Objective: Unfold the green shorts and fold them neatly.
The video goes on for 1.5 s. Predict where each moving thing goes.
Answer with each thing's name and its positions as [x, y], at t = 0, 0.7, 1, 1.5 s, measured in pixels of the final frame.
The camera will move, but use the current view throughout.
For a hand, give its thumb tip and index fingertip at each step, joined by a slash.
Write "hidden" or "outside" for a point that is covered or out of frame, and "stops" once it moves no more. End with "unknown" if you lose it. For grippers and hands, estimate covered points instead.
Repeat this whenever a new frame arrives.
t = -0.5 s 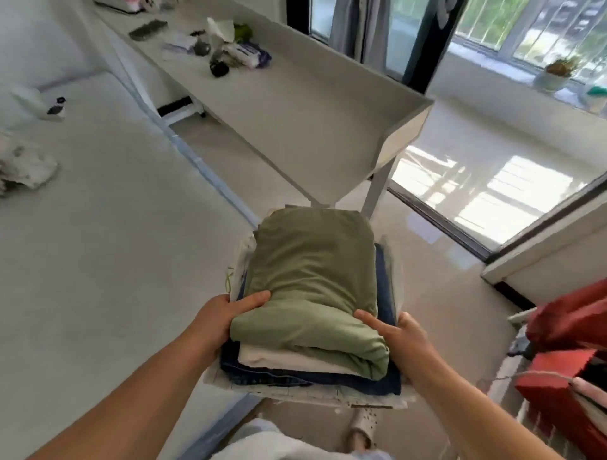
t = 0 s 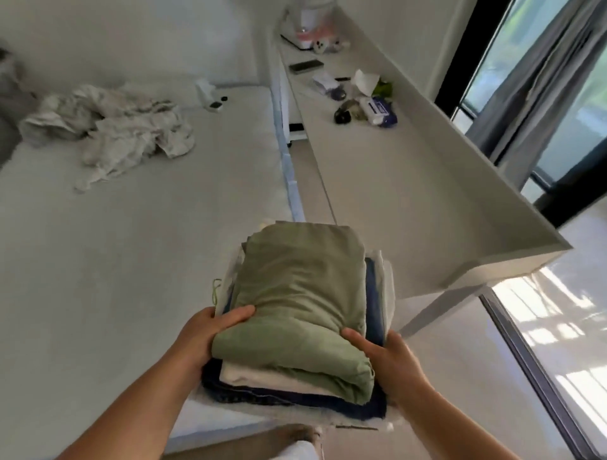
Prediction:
stack of folded clothes topped with green shorts: [300, 318] [430, 161] [421, 179] [429, 164]
left hand: [264, 309]/[245, 311] [396, 167]/[379, 177] [398, 175]/[372, 195] [428, 169]/[412, 151]
right hand: [341, 326]/[356, 331] [456, 166]/[460, 175] [445, 176]/[447, 191] [446, 174]/[435, 157]

